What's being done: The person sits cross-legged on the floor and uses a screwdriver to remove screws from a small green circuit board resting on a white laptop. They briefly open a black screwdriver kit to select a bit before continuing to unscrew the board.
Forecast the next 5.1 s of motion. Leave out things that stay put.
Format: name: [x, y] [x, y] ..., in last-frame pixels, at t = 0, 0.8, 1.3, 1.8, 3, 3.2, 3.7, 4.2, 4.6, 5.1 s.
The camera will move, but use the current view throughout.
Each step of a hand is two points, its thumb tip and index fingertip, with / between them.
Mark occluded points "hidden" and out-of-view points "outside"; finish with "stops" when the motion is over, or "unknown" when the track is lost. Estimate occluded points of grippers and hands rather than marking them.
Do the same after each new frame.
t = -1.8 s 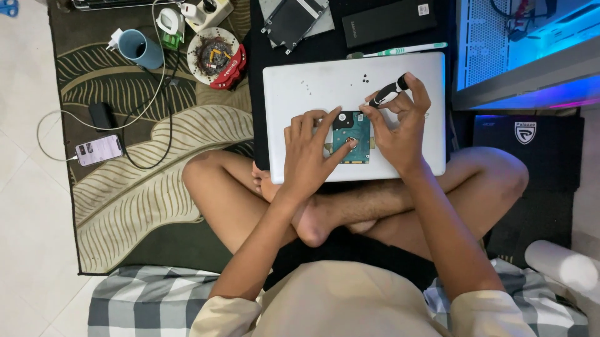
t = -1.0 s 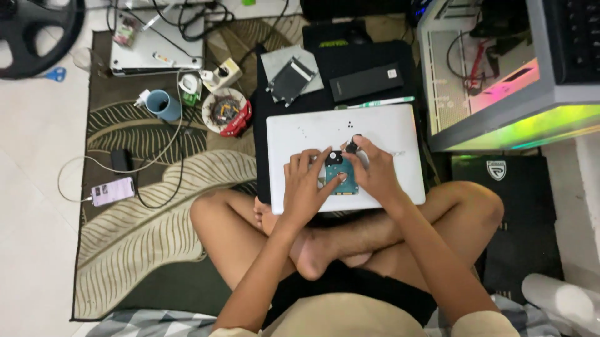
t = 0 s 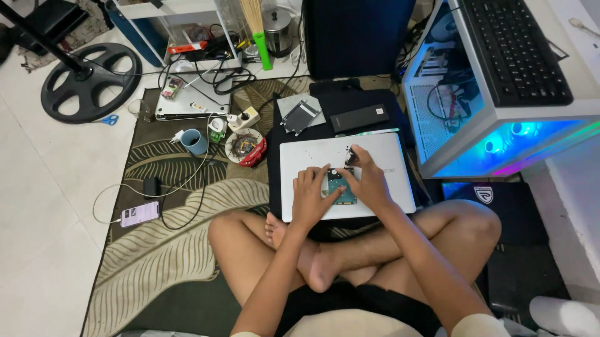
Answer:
black and white screwdriver: [352, 158] [351, 163] [351, 162] [351, 161] [359, 152] [356, 156] [353, 156] [359, 151] [355, 155] [372, 140]
left hand: [344, 188]/[329, 168] [342, 187]/[331, 174] [341, 184]/[328, 175] [331, 170]/[326, 173] [336, 176]/[330, 157] stops
right hand: [342, 170]/[356, 145] [341, 170]/[353, 149] [341, 170]/[353, 149] [346, 170]/[353, 150] [351, 162]/[367, 139] [349, 163]/[363, 143] [347, 166]/[360, 145] [351, 161]/[367, 139] [346, 167]/[364, 144] [363, 151]/[387, 123]

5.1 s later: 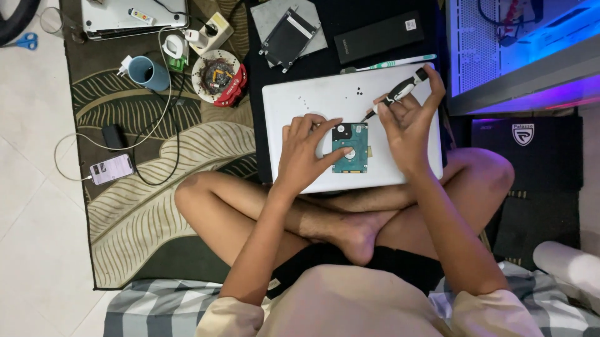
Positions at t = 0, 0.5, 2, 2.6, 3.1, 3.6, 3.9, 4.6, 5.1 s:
black and white screwdriver: [399, 92] [405, 89] [393, 105] [374, 116] [372, 118] [364, 143] [362, 142] [360, 140] [362, 133]
left hand: [348, 150]/[340, 122] [365, 133]/[359, 121] [354, 164]/[340, 126] [356, 166]/[336, 122] stops
right hand: [383, 105]/[429, 67] [390, 102]/[439, 62] [369, 119]/[421, 81] [357, 130]/[395, 98] [355, 131]/[390, 101] [345, 144]/[359, 127] [353, 143]/[362, 131] [345, 142]/[357, 131] [350, 138]/[370, 121]

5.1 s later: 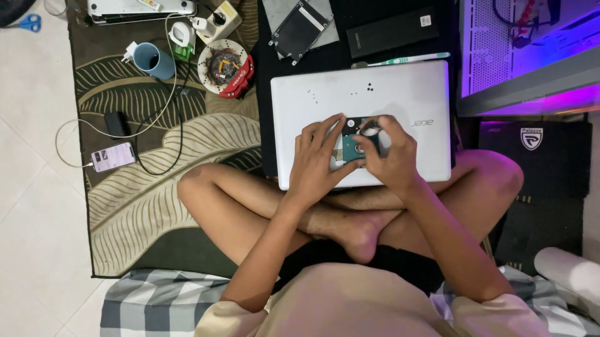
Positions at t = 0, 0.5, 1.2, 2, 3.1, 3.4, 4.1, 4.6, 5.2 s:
black and white screwdriver: [371, 130] [372, 127] [372, 130] [373, 127] [371, 125] [395, 112] [414, 97] [429, 96] [429, 96]
left hand: [362, 164]/[344, 120] [362, 164]/[344, 121] [362, 165]/[344, 121] [362, 164]/[348, 123] [362, 163]/[347, 122] [362, 164]/[347, 123] [374, 132]/[371, 132] [369, 117]/[368, 116] [357, 95]/[357, 89]
right hand: [358, 135]/[381, 118] [359, 135]/[382, 117] [359, 138]/[386, 120] [362, 138]/[384, 116] [360, 136]/[384, 113] [376, 126]/[420, 96] [401, 107]/[452, 70] [418, 100]/[468, 75] [417, 102]/[471, 73]

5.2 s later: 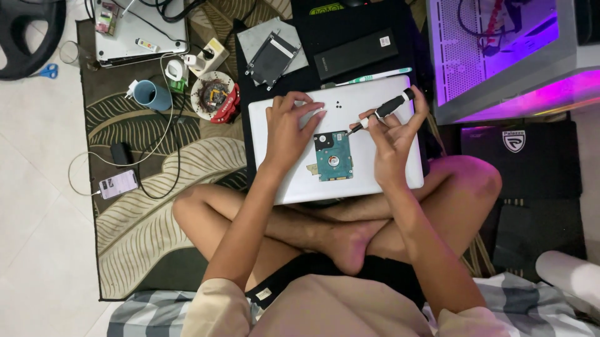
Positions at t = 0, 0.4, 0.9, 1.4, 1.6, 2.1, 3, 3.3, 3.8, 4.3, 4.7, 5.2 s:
black and white screwdriver: [384, 110] [385, 109] [380, 111] [376, 140] [372, 142] [360, 149] [355, 156] [357, 153] [362, 153] stops
left hand: [322, 114]/[322, 108] [308, 116]/[310, 104] [335, 177]/[322, 139] stops
right hand: [374, 116]/[418, 86] [377, 115]/[421, 86] [368, 113]/[422, 86] [364, 148]/[397, 121] [358, 148]/[392, 121] [347, 154]/[363, 134] [347, 159]/[355, 146] [351, 158]/[361, 148] [352, 157]/[368, 144] [356, 157]/[372, 141] stops

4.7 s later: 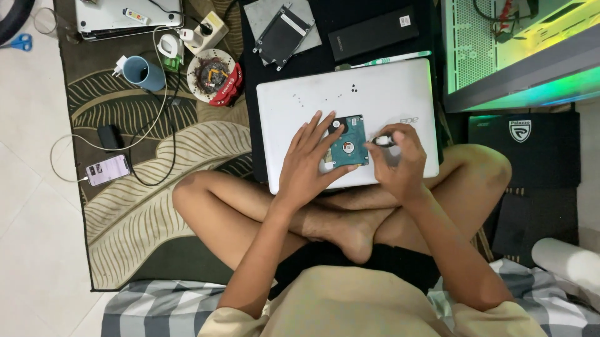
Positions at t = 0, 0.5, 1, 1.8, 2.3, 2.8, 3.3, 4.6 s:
black and white screwdriver: [384, 140] [388, 141] [388, 138] [382, 143] [382, 141] [418, 110] [422, 110] [427, 110]
left hand: [356, 169]/[344, 127] [356, 168]/[344, 125] [356, 166]/[343, 125] [355, 167]/[343, 126] [355, 167]/[343, 125] [357, 170]/[345, 126] [381, 140]/[374, 137] [327, 100]/[325, 99]
right hand: [369, 143]/[397, 125] [372, 143]/[397, 125] [372, 143]/[401, 123] [370, 145]/[397, 130] [364, 146]/[394, 126] [400, 119]/[455, 85] [401, 119]/[461, 87] [408, 117]/[461, 89]

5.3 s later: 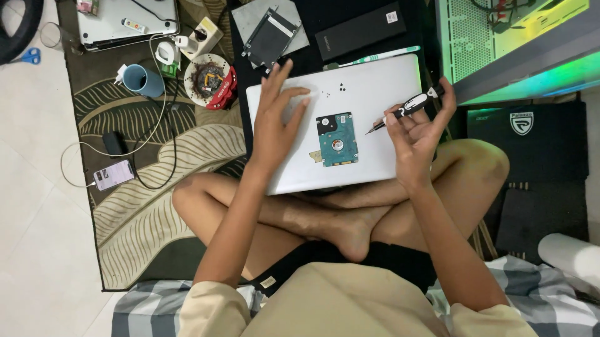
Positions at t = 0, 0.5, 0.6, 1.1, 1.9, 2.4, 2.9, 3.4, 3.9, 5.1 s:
black and white screwdriver: [411, 106] [407, 110] [406, 113] [399, 113] [367, 132] [362, 138] [353, 151] [350, 153] stops
left hand: [306, 100]/[310, 94] [339, 167]/[339, 132] [341, 165]/[340, 131] [339, 171]/[335, 128] [340, 167]/[325, 119] [339, 167]/[326, 119] [339, 167]/[326, 120] [339, 167]/[326, 120] [339, 167]/[327, 121] [339, 167]/[329, 126]
right hand: [391, 115]/[442, 82] [385, 116]/[442, 84] [384, 118]/[441, 87] [381, 117]/[436, 87] [351, 142]/[384, 114] [349, 146]/[373, 124] [344, 153]/[350, 144] [342, 155]/[351, 145] [337, 154]/[353, 143] [337, 162]/[350, 147]

